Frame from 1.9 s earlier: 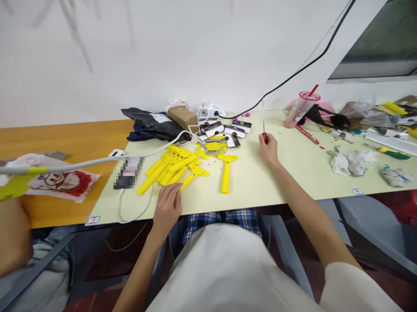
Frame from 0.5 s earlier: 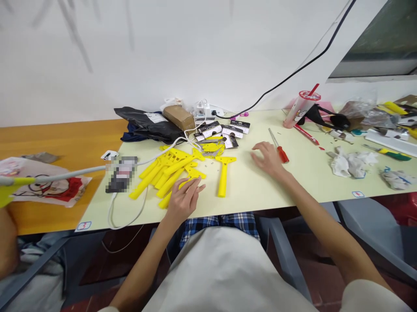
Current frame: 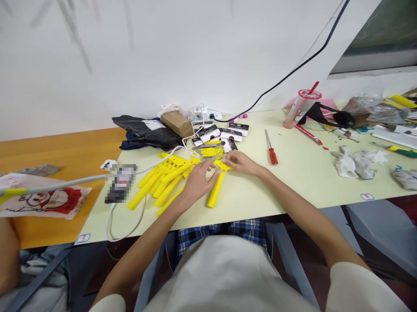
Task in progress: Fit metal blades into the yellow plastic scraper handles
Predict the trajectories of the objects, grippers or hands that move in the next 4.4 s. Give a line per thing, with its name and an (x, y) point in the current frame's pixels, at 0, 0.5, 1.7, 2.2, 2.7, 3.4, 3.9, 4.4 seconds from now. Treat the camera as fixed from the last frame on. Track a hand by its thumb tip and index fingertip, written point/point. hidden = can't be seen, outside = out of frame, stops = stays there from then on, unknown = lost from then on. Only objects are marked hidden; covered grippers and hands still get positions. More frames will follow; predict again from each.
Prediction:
yellow scraper handle: (218, 181) (216, 167) (206, 171) (209, 173) stops
yellow clamp plate: hidden hidden hidden (212, 144) (214, 143) (225, 143) (211, 152) (203, 151)
left hand: (218, 172)/(217, 160) (220, 163)/(212, 152) (209, 156)/(206, 158) (210, 157)/(213, 156) stops
right hand: (223, 162)/(230, 164) (240, 141)/(234, 154) (214, 158)/(214, 152) (215, 157)/(214, 151) (217, 157)/(215, 150) (229, 137)/(230, 128) (218, 146)/(217, 147) (212, 153)/(212, 153)

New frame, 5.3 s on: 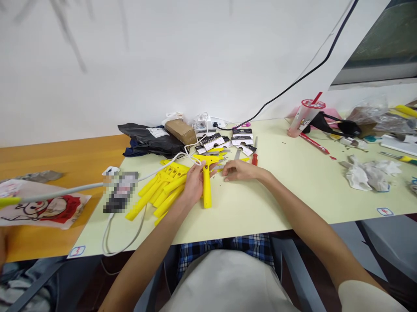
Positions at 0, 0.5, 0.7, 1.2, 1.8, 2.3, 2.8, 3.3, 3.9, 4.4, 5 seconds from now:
yellow scraper handle: (207, 179) (208, 181) (210, 181) (210, 183) (221, 172) (230, 170) (224, 180) (223, 189) (233, 184) (236, 180) (234, 181)
yellow clamp plate: (210, 159) (212, 159) (212, 160) (207, 161) (225, 153) (231, 150) (220, 160) (218, 170) stops
left hand: (207, 161)/(204, 163) (211, 163)/(209, 164) (213, 164)/(212, 165) (214, 166)/(214, 167) (217, 167)/(217, 166) (222, 184)/(220, 186) (210, 164)/(207, 164) (213, 165)/(209, 165) stops
right hand: (224, 179)/(225, 176) (221, 165)/(221, 162) (224, 156)/(222, 156) (215, 166)/(218, 164) (230, 157)/(231, 161) (232, 150)/(230, 152) (226, 161)/(224, 160) (222, 172)/(220, 166) (222, 162)/(220, 163) (220, 162)/(221, 167) (220, 162)/(220, 169)

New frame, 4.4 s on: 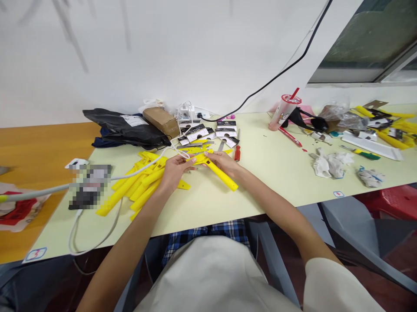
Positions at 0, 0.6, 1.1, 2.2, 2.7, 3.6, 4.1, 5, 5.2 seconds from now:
yellow scraper handle: (218, 171) (216, 171) (214, 172) (213, 173) (212, 165) (222, 153) (217, 150) (192, 162) (189, 162)
yellow clamp plate: (201, 159) (199, 158) (200, 157) (203, 156) (205, 148) (224, 137) (221, 133) (199, 142) (194, 140)
metal scraper blade: (194, 160) (192, 159) (192, 160) (194, 156) (187, 150) hidden hidden hidden hidden
left hand: (198, 160)/(192, 158) (196, 158)/(191, 156) (198, 158)/(193, 156) (196, 156)/(195, 157) (193, 153)/(190, 150) (231, 154)/(230, 139) (224, 147)/(226, 134) (196, 152)/(191, 145) (193, 151)/(186, 145)
right hand: (202, 153)/(203, 158) (201, 152)/(202, 160) (201, 153)/(201, 162) (199, 162)/(200, 163) (203, 154)/(208, 156) (218, 139)/(216, 138) (211, 144)/(211, 136) (223, 134)/(220, 133) (210, 150)/(212, 145)

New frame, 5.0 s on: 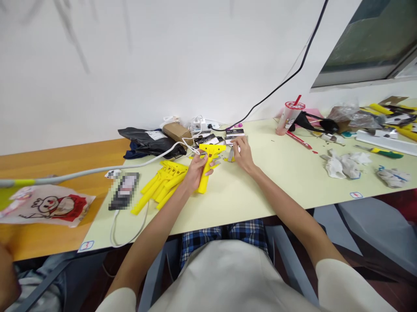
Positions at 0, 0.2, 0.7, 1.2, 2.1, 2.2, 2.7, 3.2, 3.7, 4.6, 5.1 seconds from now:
yellow scraper handle: (207, 166) (204, 166) (198, 164) (204, 167) (206, 169) stops
yellow clamp plate: (212, 148) (208, 148) (199, 146) (206, 151) (212, 153) stops
left hand: (210, 157)/(205, 152) (207, 157)/(201, 152) (200, 152)/(194, 147) (207, 157)/(201, 154) (208, 162)/(204, 156) (209, 163)/(205, 156) (208, 158)/(202, 155) (212, 161)/(206, 157) stops
right hand: (233, 141)/(230, 140) (221, 156)/(222, 151) (208, 176)/(209, 174) (209, 174)/(209, 170) (211, 173)/(210, 167) (211, 170)/(211, 165) (222, 149)/(222, 150) (218, 155)/(220, 154) stops

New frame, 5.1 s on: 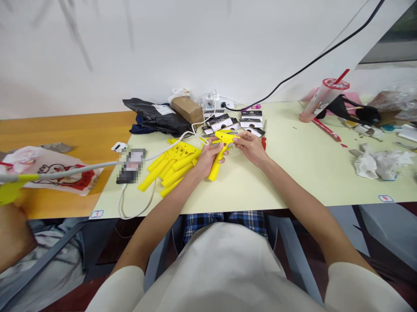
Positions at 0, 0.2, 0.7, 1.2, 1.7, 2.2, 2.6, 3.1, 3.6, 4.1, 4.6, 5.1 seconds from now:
yellow scraper handle: (219, 154) (218, 153) (206, 147) (212, 150) (212, 150) (212, 149) (212, 150) (216, 155) (219, 159) (220, 160) stops
yellow clamp plate: (225, 136) (224, 136) (206, 126) (218, 131) (217, 131) (217, 130) (218, 131) (223, 136) (228, 139) (229, 140) stops
left hand: (227, 146)/(219, 141) (226, 145)/(218, 140) (210, 137)/(200, 132) (219, 139)/(212, 134) (218, 139)/(210, 133) (218, 138)/(211, 130) (218, 139)/(212, 133) (226, 145)/(219, 140) (230, 149)/(224, 144) (232, 150)/(227, 147) stops
right hand: (233, 139)/(238, 139) (232, 137)/(236, 136) (211, 163)/(213, 161) (213, 159)/(213, 153) (215, 156)/(216, 151) (215, 154)/(215, 148) (215, 153)/(216, 150) (230, 141)/(228, 142) (230, 142)/(230, 144) stops

